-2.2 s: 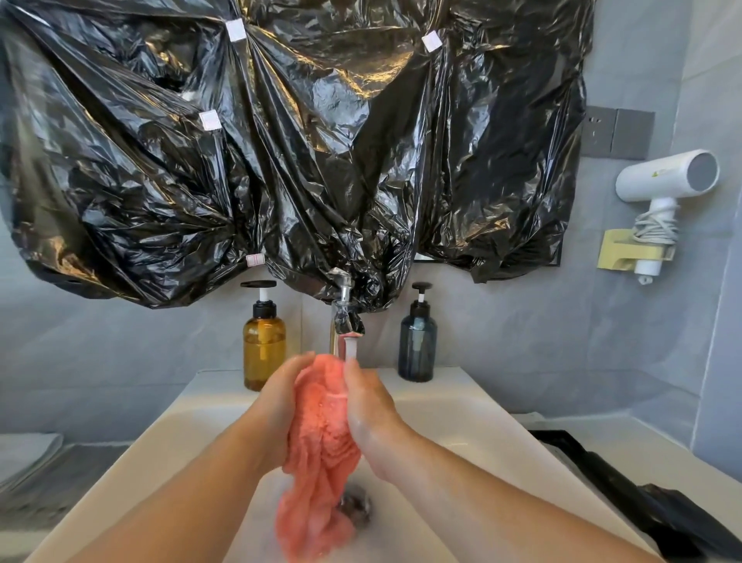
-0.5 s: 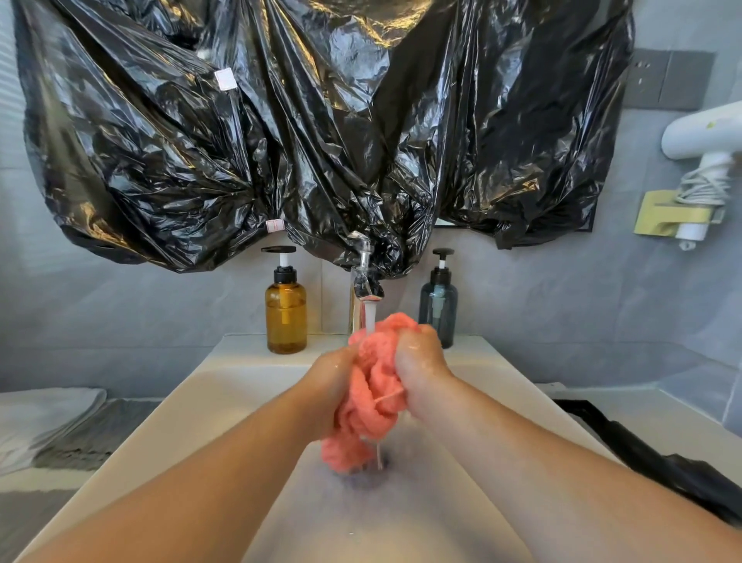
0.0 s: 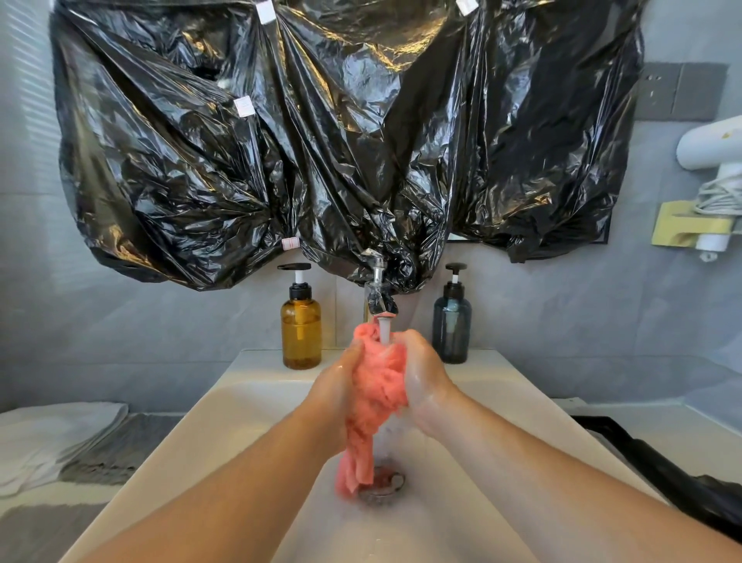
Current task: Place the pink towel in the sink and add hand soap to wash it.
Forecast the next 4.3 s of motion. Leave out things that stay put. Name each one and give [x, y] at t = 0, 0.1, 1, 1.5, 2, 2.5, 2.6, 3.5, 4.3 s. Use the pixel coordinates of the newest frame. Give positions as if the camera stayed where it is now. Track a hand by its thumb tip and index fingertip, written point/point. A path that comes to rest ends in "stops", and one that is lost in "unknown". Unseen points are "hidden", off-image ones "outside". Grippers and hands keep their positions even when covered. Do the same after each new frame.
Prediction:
pink towel: [371, 397] [368, 399] [369, 395] [352, 376] [364, 392] [388, 377] [376, 378] [380, 384] [366, 374]
left hand: [369, 341]/[396, 360] [374, 331]/[390, 348] [375, 350]/[379, 359] [324, 327]/[345, 329] [352, 342]/[361, 353] [388, 350]/[397, 372] [364, 351]/[358, 359] [366, 349]/[370, 359] [344, 358]/[351, 370]
right hand: [380, 343]/[363, 347] [377, 339]/[355, 351] [409, 332]/[405, 343] [360, 345]/[336, 364] [371, 332]/[371, 326] [412, 318]/[399, 333] [398, 327]/[376, 345] [396, 332]/[393, 340] [396, 320]/[391, 334]

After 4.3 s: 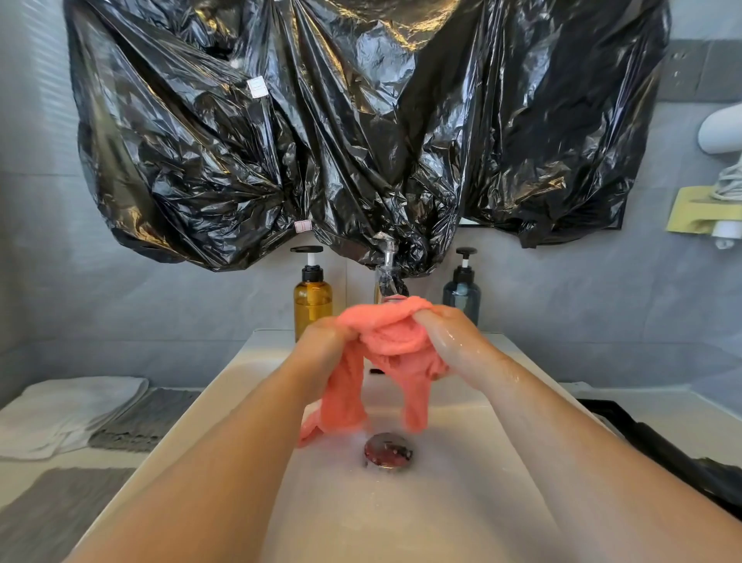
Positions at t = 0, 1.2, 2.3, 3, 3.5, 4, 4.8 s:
pink towel: [377, 354] [389, 414] [371, 375] [405, 358] [389, 353] [391, 366] [376, 365]
left hand: [355, 338]/[362, 350] [391, 340]/[394, 345] [383, 334]/[385, 335] [408, 327]/[394, 327] [370, 304]/[387, 322] [389, 327]/[394, 328] [375, 317]/[383, 325]
right hand: [407, 303]/[401, 316] [384, 340]/[383, 336] [384, 336]/[376, 334] [407, 319]/[399, 320] [395, 319]/[392, 318] [395, 316]/[383, 325] [388, 313]/[377, 330]

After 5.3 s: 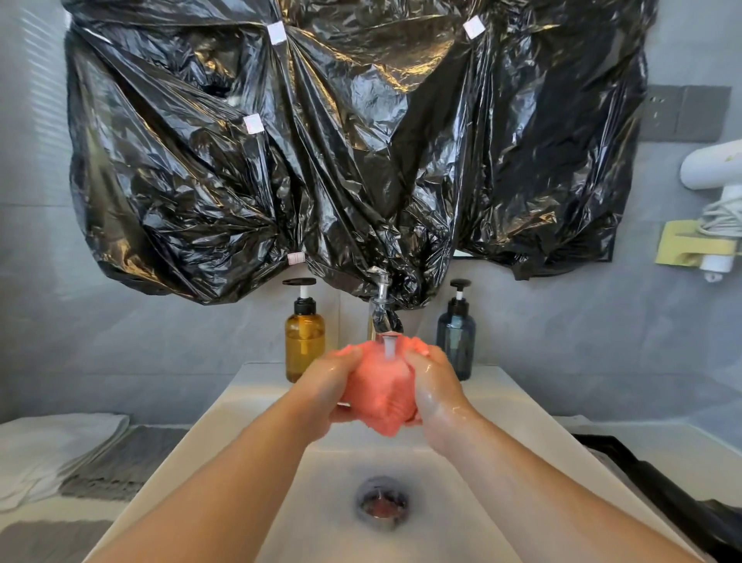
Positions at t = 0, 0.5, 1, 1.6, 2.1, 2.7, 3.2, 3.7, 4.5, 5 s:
pink towel: [383, 384] [389, 401] [384, 385] [366, 410] [385, 420] [378, 405] [378, 417] [397, 405] [377, 427] [382, 418]
left hand: [364, 348]/[376, 355] [393, 361]/[407, 368] [391, 364]/[393, 377] [346, 367]/[364, 352] [332, 358]/[357, 328] [357, 374]/[367, 354] [361, 339]/[369, 358] [409, 380]/[405, 399] [393, 370]/[394, 368] [381, 358]/[373, 355]
right hand: [395, 342]/[395, 348] [400, 356]/[387, 367] [386, 366]/[373, 373] [372, 402]/[381, 364] [402, 337]/[398, 362] [394, 373]/[381, 396] [393, 357]/[354, 387] [391, 366]/[387, 356] [375, 353]/[366, 380] [391, 357]/[373, 367]

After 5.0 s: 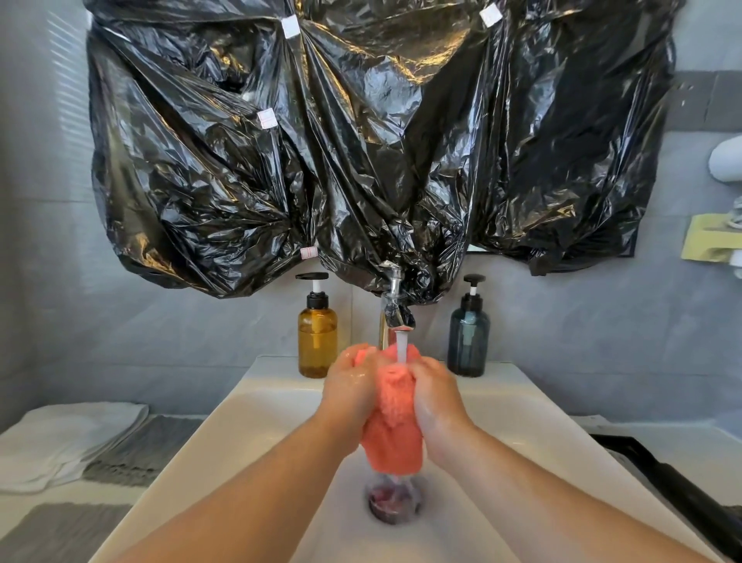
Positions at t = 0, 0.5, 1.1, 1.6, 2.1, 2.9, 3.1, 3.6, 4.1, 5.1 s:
pink towel: [394, 412] [390, 423] [373, 411] [388, 422] [384, 388] [371, 384] [370, 385] [378, 418] [403, 401] [393, 419]
left hand: [393, 353]/[385, 350] [392, 357]/[401, 369] [374, 352]/[380, 359] [389, 369]/[402, 385] [356, 347]/[372, 348] [356, 341]/[368, 350] [354, 340]/[367, 344] [386, 352]/[398, 366] [390, 357]/[402, 370] [396, 355]/[407, 369]
right hand: [403, 352]/[385, 362] [397, 352]/[392, 375] [385, 357]/[376, 370] [394, 356]/[388, 376] [408, 343]/[372, 361] [386, 394]/[367, 376] [391, 357]/[356, 362] [397, 360]/[389, 368] [424, 343]/[391, 361] [390, 361]/[380, 369]

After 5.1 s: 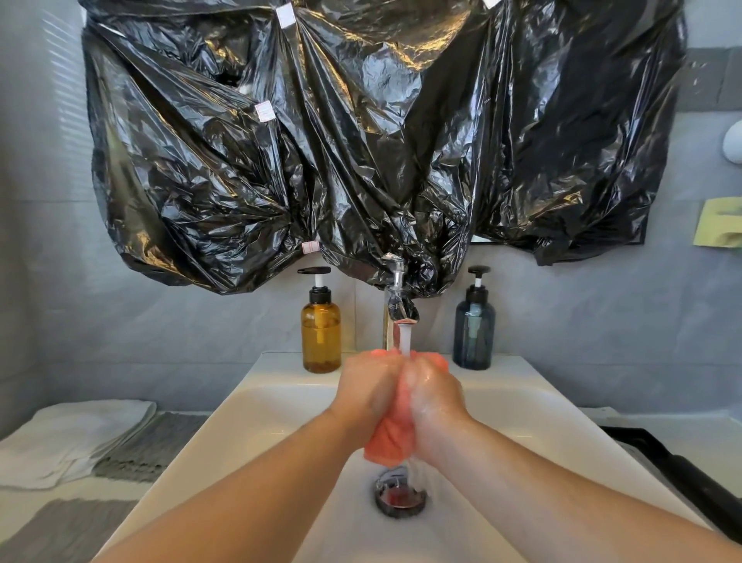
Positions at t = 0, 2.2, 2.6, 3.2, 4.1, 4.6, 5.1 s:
pink towel: [398, 412] [395, 397] [399, 399] [407, 400] [393, 397] [405, 401] [395, 393]
right hand: [394, 354]/[384, 362] [395, 352]/[387, 360] [389, 353]/[382, 362] [408, 356]/[401, 359] [386, 343]/[381, 363] [408, 349]/[400, 357] [395, 324]/[382, 344]

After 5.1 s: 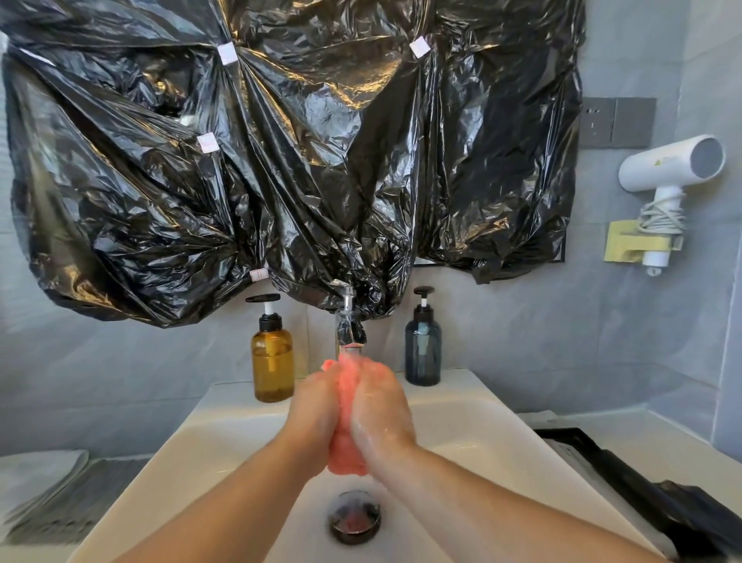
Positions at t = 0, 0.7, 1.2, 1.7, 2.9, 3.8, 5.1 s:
pink towel: [345, 418] [363, 399] [346, 420] [333, 417] [354, 429] [344, 428] [335, 413]
left hand: [344, 365]/[359, 384] [342, 360]/[369, 372] [359, 353]/[367, 369] [349, 362]/[355, 367] [356, 364]/[373, 386] [344, 366]/[349, 384] [329, 356]/[331, 364]
right hand: [343, 350]/[333, 370] [384, 347]/[370, 347] [348, 365]/[334, 370] [351, 344]/[333, 372] [363, 354]/[349, 373] [356, 361]/[338, 386] [348, 360]/[340, 377]

